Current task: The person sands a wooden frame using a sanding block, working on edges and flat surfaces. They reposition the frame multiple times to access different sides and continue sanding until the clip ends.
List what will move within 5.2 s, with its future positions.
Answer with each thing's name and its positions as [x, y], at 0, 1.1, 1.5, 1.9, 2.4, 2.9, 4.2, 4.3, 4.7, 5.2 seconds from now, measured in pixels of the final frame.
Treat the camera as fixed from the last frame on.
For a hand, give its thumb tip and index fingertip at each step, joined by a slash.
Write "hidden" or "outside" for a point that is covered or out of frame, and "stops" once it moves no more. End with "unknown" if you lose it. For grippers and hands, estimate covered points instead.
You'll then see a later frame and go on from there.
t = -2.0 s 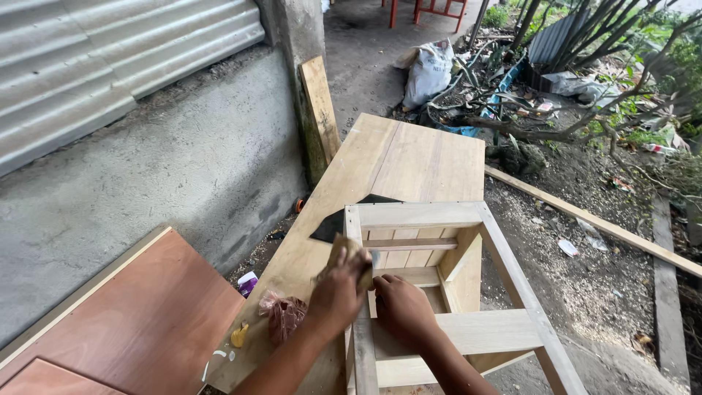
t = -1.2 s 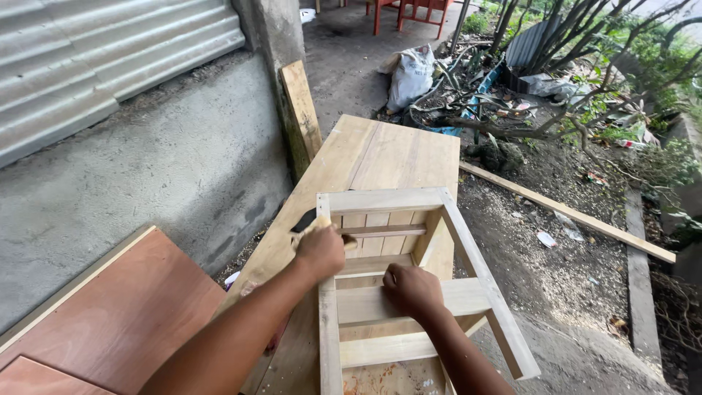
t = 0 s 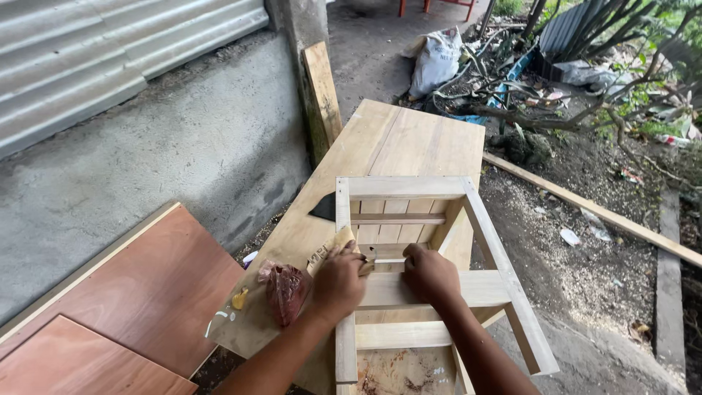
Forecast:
light wooden stool frame: [419, 274] [419, 277] [428, 278] [409, 277] [376, 277] [394, 282] [391, 282] [392, 283] [381, 285] [378, 286]
folded tan and black sandpaper: [340, 250] [354, 222] [306, 270] [274, 267] [277, 199] [313, 196] [328, 187] [330, 186] [406, 188] [384, 192]
left hand: [371, 270]/[363, 272] [350, 215]/[346, 237] [300, 254]/[292, 270] [276, 245]/[284, 269] [285, 195]/[296, 206] [321, 193]/[325, 207] [358, 205]/[353, 182] [356, 199]/[348, 172] [438, 194]/[436, 185] [410, 191]/[409, 182]
right hand: [410, 258]/[408, 255] [436, 244]/[443, 253] [332, 226]/[342, 240] [367, 221]/[379, 222] [432, 218]/[439, 227] [458, 247]/[459, 248] [449, 236]/[473, 212] [448, 233]/[472, 204] [442, 221]/[454, 181] [442, 219]/[453, 183]

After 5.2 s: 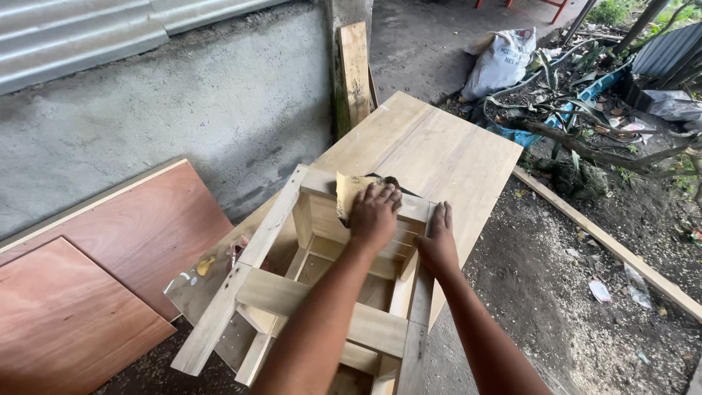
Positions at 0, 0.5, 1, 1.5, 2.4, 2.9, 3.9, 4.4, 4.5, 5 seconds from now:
light wooden stool frame: [332, 291] [333, 289] [338, 288] [336, 285] [340, 275] stops
folded tan and black sandpaper: [364, 195] [377, 203] [371, 200] [360, 188] [432, 207] [421, 201] [391, 205] [396, 209] [406, 201] [410, 200]
left hand: [392, 201]/[395, 191] [411, 210]/[411, 196] [397, 202]/[399, 193] [386, 199]/[393, 197] [436, 211]/[424, 215] [428, 203]/[424, 205] [422, 222]/[431, 205] [426, 223]/[434, 211] [428, 218]/[434, 209] [435, 214]/[437, 207]
right hand: [420, 239]/[445, 203] [418, 240]/[454, 209] [422, 243]/[441, 223] [422, 244]/[440, 225] [420, 246]/[439, 222] stops

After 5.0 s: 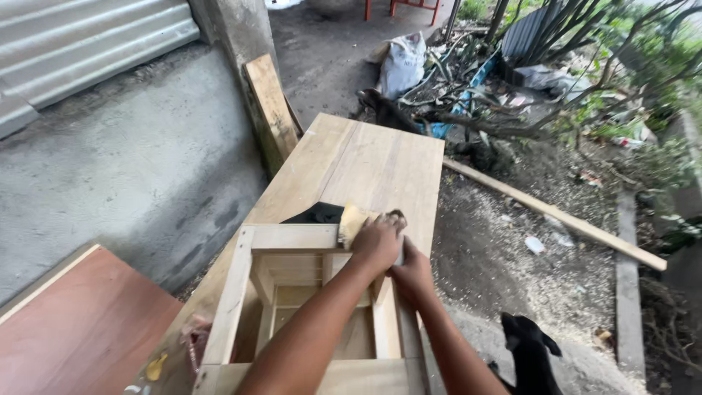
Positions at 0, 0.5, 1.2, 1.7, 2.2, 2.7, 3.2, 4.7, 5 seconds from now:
light wooden stool frame: [318, 326] [317, 324] [316, 322] [315, 321] [325, 325] [327, 320] [324, 319] stops
folded tan and black sandpaper: [367, 226] [366, 235] [374, 224] [371, 236] [457, 188] [400, 223] [397, 229] [391, 232] [390, 242]
left hand: [395, 233]/[394, 225] [396, 244]/[402, 233] [404, 236]/[406, 228] [402, 251]/[403, 237] [354, 189]/[348, 191] [328, 223]/[312, 229] stops
right hand: [384, 267]/[402, 235] [386, 261]/[394, 247] [385, 266]/[395, 254] [389, 272]/[395, 250] [444, 203]/[441, 193] [379, 231]/[380, 214] [378, 244]/[379, 223] [370, 243]/[373, 225] [373, 253]/[370, 235]

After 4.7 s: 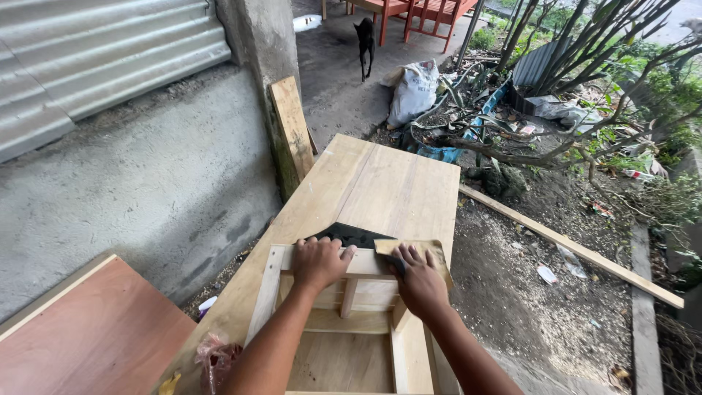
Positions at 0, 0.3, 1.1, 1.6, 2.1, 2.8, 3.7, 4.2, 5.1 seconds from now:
light wooden stool frame: [346, 338] [346, 342] [344, 345] [344, 348] [344, 347] [344, 352] [346, 348] [347, 346] [353, 338]
folded tan and black sandpaper: [415, 259] [414, 269] [410, 264] [413, 254] [413, 256] [413, 266] [430, 259] [425, 250] [428, 250]
left hand: [353, 248]/[335, 252] [353, 248]/[336, 253] [353, 249]/[336, 253] [353, 248]/[335, 254] [353, 249]/[336, 254] [353, 248]/[336, 253] [354, 250]/[337, 253] [351, 254]/[334, 248] [247, 242]/[208, 248]
right hand: [394, 269]/[396, 251] [397, 280]/[393, 261] [390, 277]/[390, 257] [393, 264]/[395, 246] [392, 267]/[394, 248] [395, 277]/[395, 256] [418, 270]/[415, 254] [422, 260]/[424, 242] [423, 259]/[425, 239]

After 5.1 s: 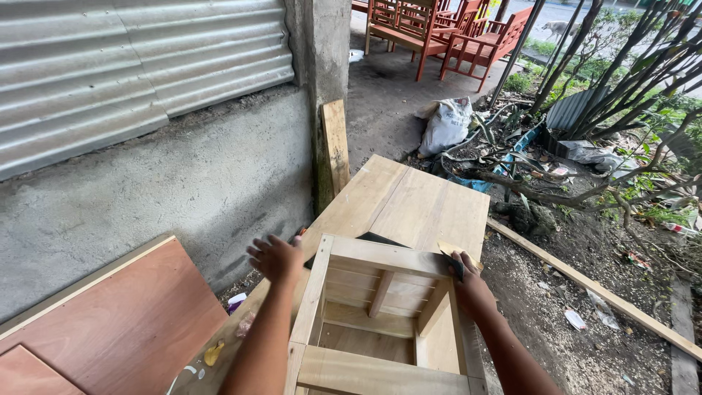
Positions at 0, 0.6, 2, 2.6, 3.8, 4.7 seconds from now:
folded tan and black sandpaper: [457, 260] [456, 263] [456, 266] [415, 261] [448, 265] [402, 259]
left hand: [296, 232]/[262, 234] [333, 246]/[315, 228] [364, 287]/[362, 238] stops
right hand: [452, 267]/[454, 250] [449, 272]/[452, 255] [441, 274]/[432, 260] [404, 270]/[394, 256] [432, 267]/[421, 256] [392, 272]/[387, 257]

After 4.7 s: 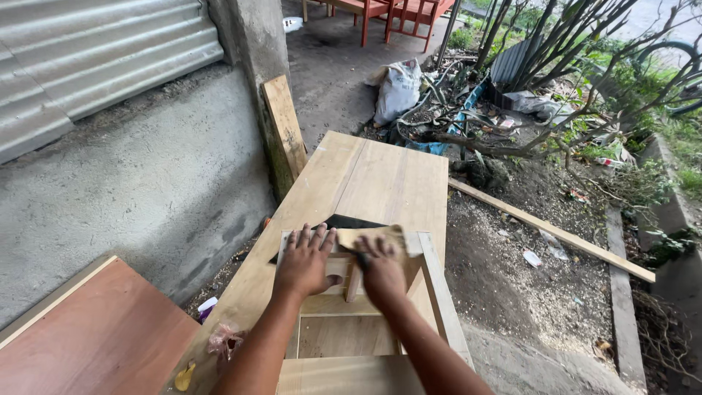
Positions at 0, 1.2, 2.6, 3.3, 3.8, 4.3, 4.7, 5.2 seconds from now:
folded tan and black sandpaper: [373, 241] [424, 237] [407, 235] [415, 240] [418, 242] [421, 237] [415, 236] [409, 236]
right hand: [364, 257]/[357, 242] [408, 242]/[407, 229] [390, 238]/[391, 228] [400, 250]/[400, 234] [405, 249]/[405, 234] [408, 246]/[410, 234] [401, 245]/[404, 232] [393, 241]/[398, 230]

